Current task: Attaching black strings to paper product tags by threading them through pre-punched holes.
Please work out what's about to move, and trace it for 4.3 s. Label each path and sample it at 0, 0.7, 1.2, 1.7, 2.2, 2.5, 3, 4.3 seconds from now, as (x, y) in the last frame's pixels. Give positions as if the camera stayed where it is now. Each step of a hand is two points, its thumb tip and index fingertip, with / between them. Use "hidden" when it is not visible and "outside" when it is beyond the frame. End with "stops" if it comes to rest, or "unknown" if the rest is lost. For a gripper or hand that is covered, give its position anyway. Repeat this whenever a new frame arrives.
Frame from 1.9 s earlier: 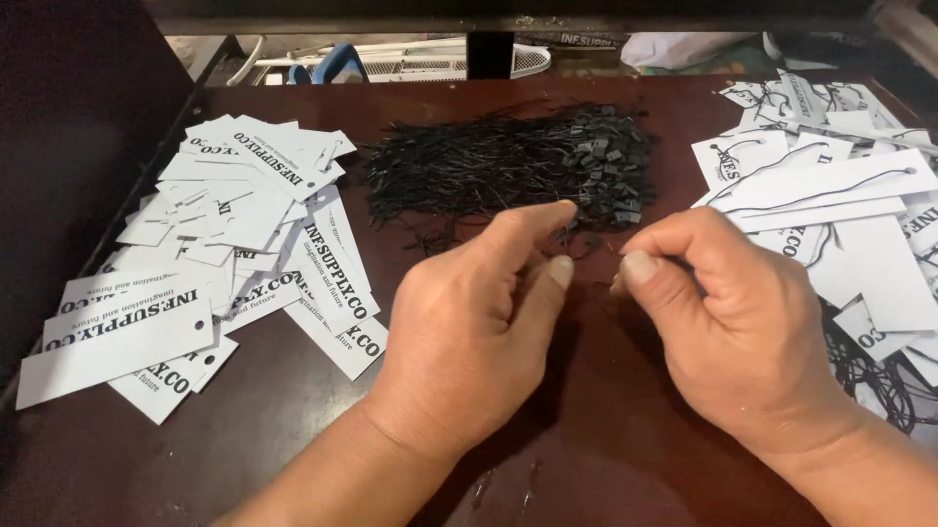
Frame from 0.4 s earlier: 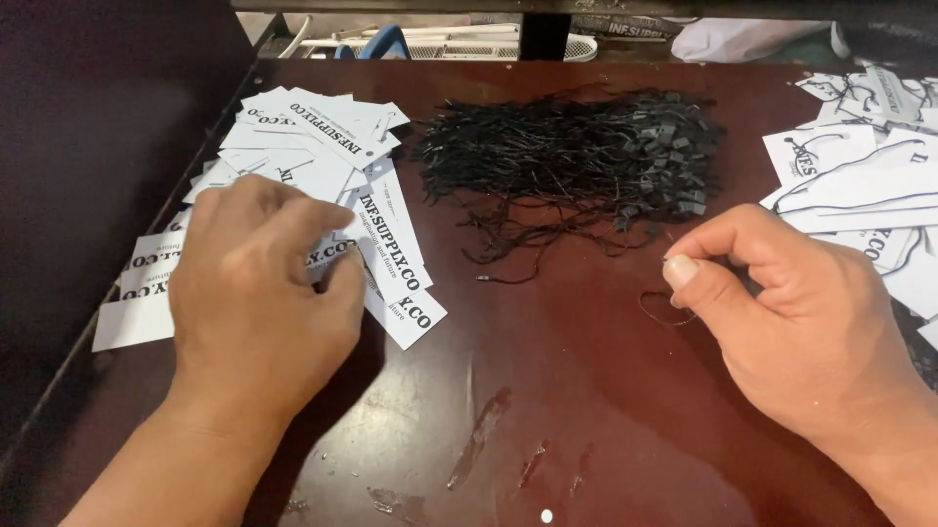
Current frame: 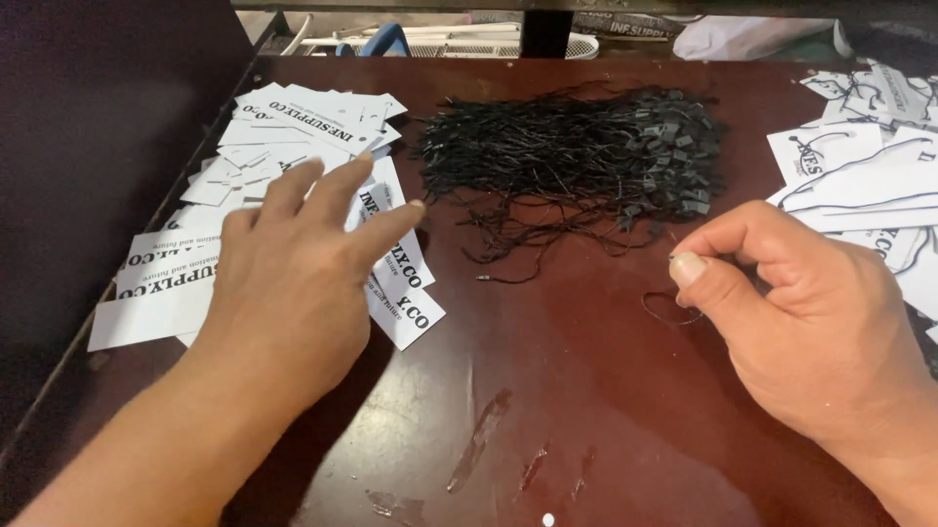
white paper product tag: (308, 119) (308, 119) (336, 151) (338, 155) (330, 142) (322, 105) (379, 189) (485, 299)
left hand: (316, 280)/(414, 209) (356, 119)/(347, 120) (351, 180)/(331, 152) (352, 173)/(325, 154) (297, 107)/(279, 121) (279, 92)/(287, 86) (291, 119)/(306, 145) (484, 234)/(505, 175)

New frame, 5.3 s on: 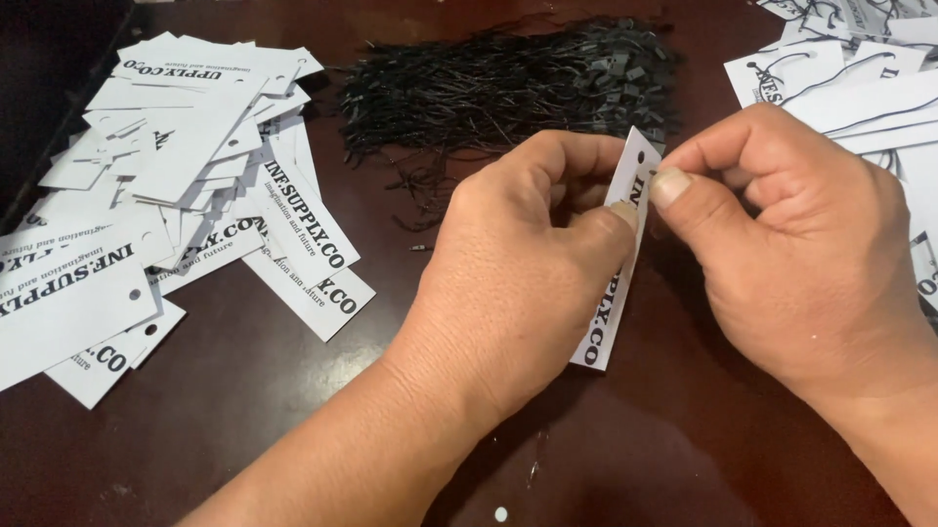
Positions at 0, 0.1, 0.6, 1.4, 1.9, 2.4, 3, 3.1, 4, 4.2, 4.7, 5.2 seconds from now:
white paper product tag: (621, 249) (624, 249) (638, 209) (737, 324) (773, 313) (692, 255) (712, 205) (722, 200) (861, 132) (867, 113) (843, 140) (867, 141)
black string with plastic fastener: (658, 220) (657, 219) (664, 221) (642, 197) (636, 193) (654, 181) (693, 147) (701, 137) (817, 108) (824, 108) (804, 137) (789, 113)
left hand: (614, 217)/(645, 171) (623, 210)/(654, 179) (618, 238)/(670, 170) (628, 217)/(619, 241) (629, 212)/(604, 232) (608, 207)/(593, 227) (635, 233)/(618, 243) (640, 232)/(621, 244) (694, 286)/(670, 291) (695, 295)/(668, 301) (717, 320)/(698, 318) (635, 222)/(652, 214)
right hand: (672, 181)/(678, 190) (674, 178)/(681, 189) (680, 181)/(684, 204) (656, 218)/(633, 248) (667, 214)/(633, 245) (680, 201)/(667, 200) (737, 173)/(760, 93) (741, 162)/(758, 121) (843, 153)/(882, 78) (844, 147)/(891, 65) (825, 167)/(854, 93) (868, 155)/(920, 70)

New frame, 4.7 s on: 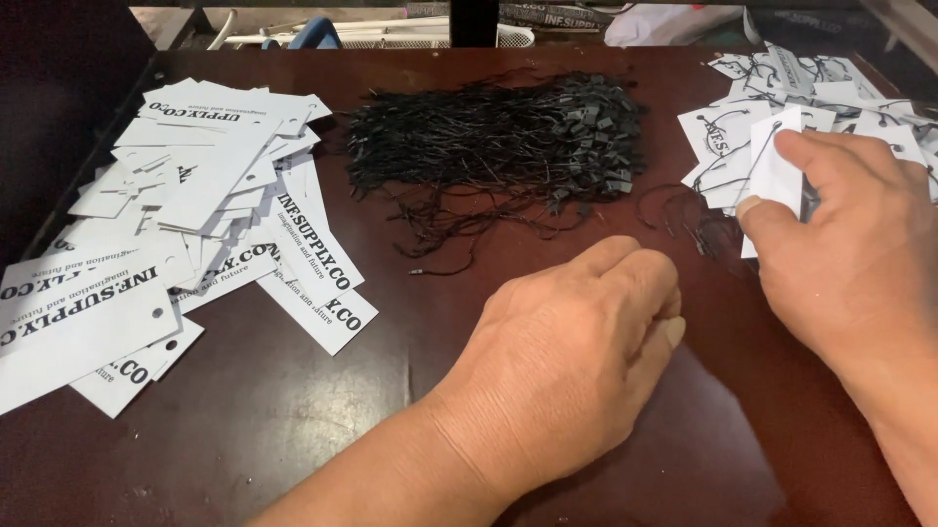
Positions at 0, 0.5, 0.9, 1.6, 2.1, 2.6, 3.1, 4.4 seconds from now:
black string with plastic fastener: (740, 176) (727, 156) (709, 155) stops
black string with plastic fastener: hidden hidden hidden hidden hidden (539, 222) (552, 231) (562, 238)
left hand: (670, 325)/(656, 325) (599, 242)/(612, 236) (434, 155)/(450, 145) (452, 174)/(475, 166) (453, 173)/(473, 170) (460, 181)/(482, 184) (468, 188)/(486, 192) (484, 205)/(499, 203)
right hand: (764, 201)/(784, 140) (795, 191)/(830, 123) (742, 193)/(721, 174) (677, 214)/(639, 190) (667, 220)/(648, 183) (596, 258)/(572, 208) (606, 254)/(584, 222) (613, 243)/(624, 251)

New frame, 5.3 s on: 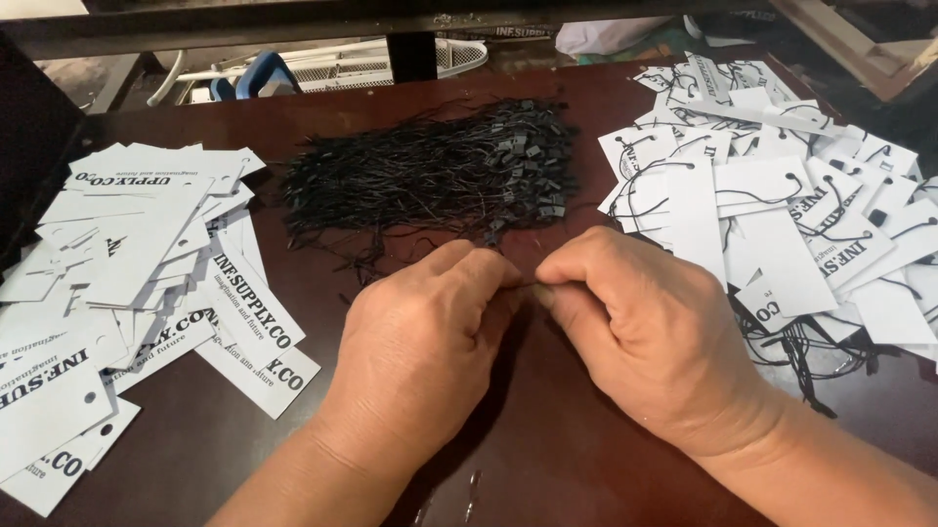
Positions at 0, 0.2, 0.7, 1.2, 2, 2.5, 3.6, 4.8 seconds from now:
white paper product tag: (147, 242) (147, 242) (147, 242) (147, 242) (147, 242) (147, 242) (147, 242) (160, 221)
black string with plastic fastener: (525, 284) (517, 258) (490, 222) (486, 274) (521, 268) (528, 276) (543, 310) (511, 323)
left hand: (511, 292)/(506, 295) (469, 259)/(470, 263) (365, 199)/(371, 205) (443, 219)/(430, 236) (471, 273)/(494, 262) (503, 286)/(499, 298) (539, 286)/(500, 333) (179, 239)/(126, 261)
right hand: (557, 279)/(550, 277) (571, 259)/(553, 244) (633, 230)/(615, 219) (581, 257)/(561, 244) (565, 279)/(565, 284) (562, 278)/(560, 283) (533, 299)/(543, 302) (557, 289)/(563, 300)

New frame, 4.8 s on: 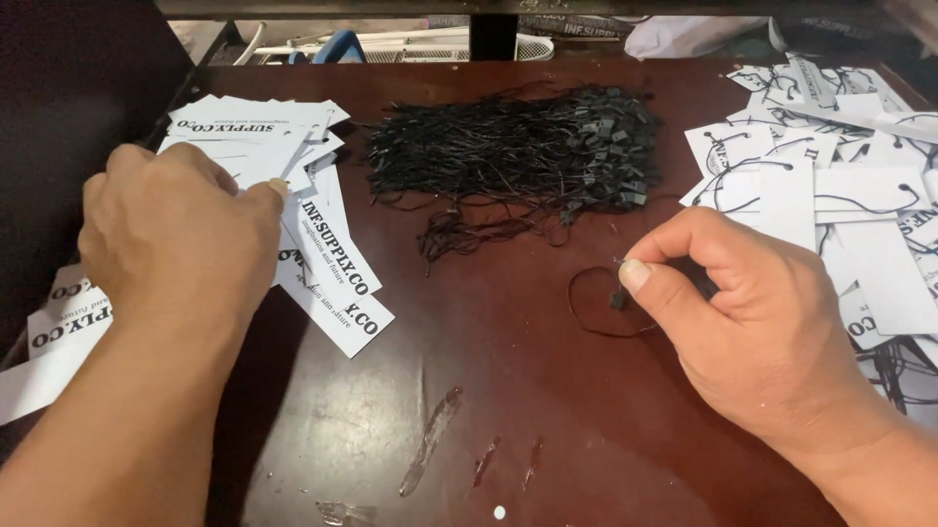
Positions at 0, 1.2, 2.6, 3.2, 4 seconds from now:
white paper product tag: (261, 164) (373, 185) (617, 276) (628, 292) (628, 339)
black string with plastic fastener: (586, 300) (589, 298) (638, 266) (651, 263) (631, 257)
left hand: (274, 183)/(225, 198) (370, 204)/(353, 141) (594, 287)/(645, 253) (612, 308)/(650, 263) (618, 257)/(634, 275)
right hand: (640, 271)/(644, 284) (636, 269)/(642, 285) (658, 245)/(668, 258) (669, 248)/(665, 262) (634, 267)/(639, 281)

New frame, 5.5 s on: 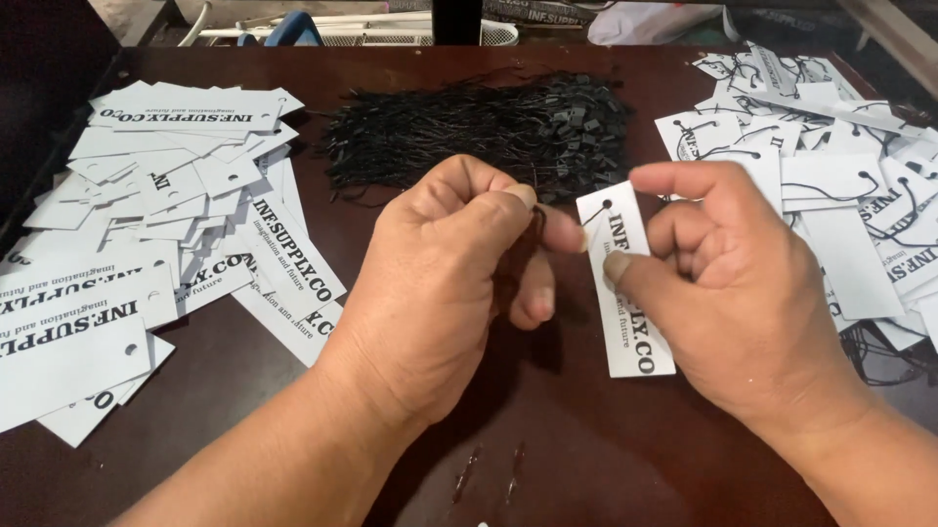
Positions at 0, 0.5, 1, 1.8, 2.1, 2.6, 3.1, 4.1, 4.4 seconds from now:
white paper product tag: (626, 281) (693, 200) (759, 184) (804, 184) (802, 186) stops
black string with plastic fastener: (572, 222) (675, 150) (702, 165) (734, 211) (741, 209) (755, 206) stops
black string with plastic fastener: hidden hidden hidden hidden hidden (537, 218) (535, 218) (546, 232) (543, 236)
left hand: (523, 196)/(509, 212) (545, 248)/(549, 270) (630, 313)/(645, 291) (563, 254)/(587, 264) (429, 181)/(447, 170) (510, 264)/(489, 286) (491, 262)/(472, 276) stops
right hand: (616, 262)/(637, 191) (692, 218)/(690, 189) (767, 204)/(766, 174) (845, 196)/(839, 162) (718, 184)/(695, 170) (586, 257)/(586, 200) (592, 258)/(570, 196) (614, 244)/(600, 230) (597, 254)/(568, 228)

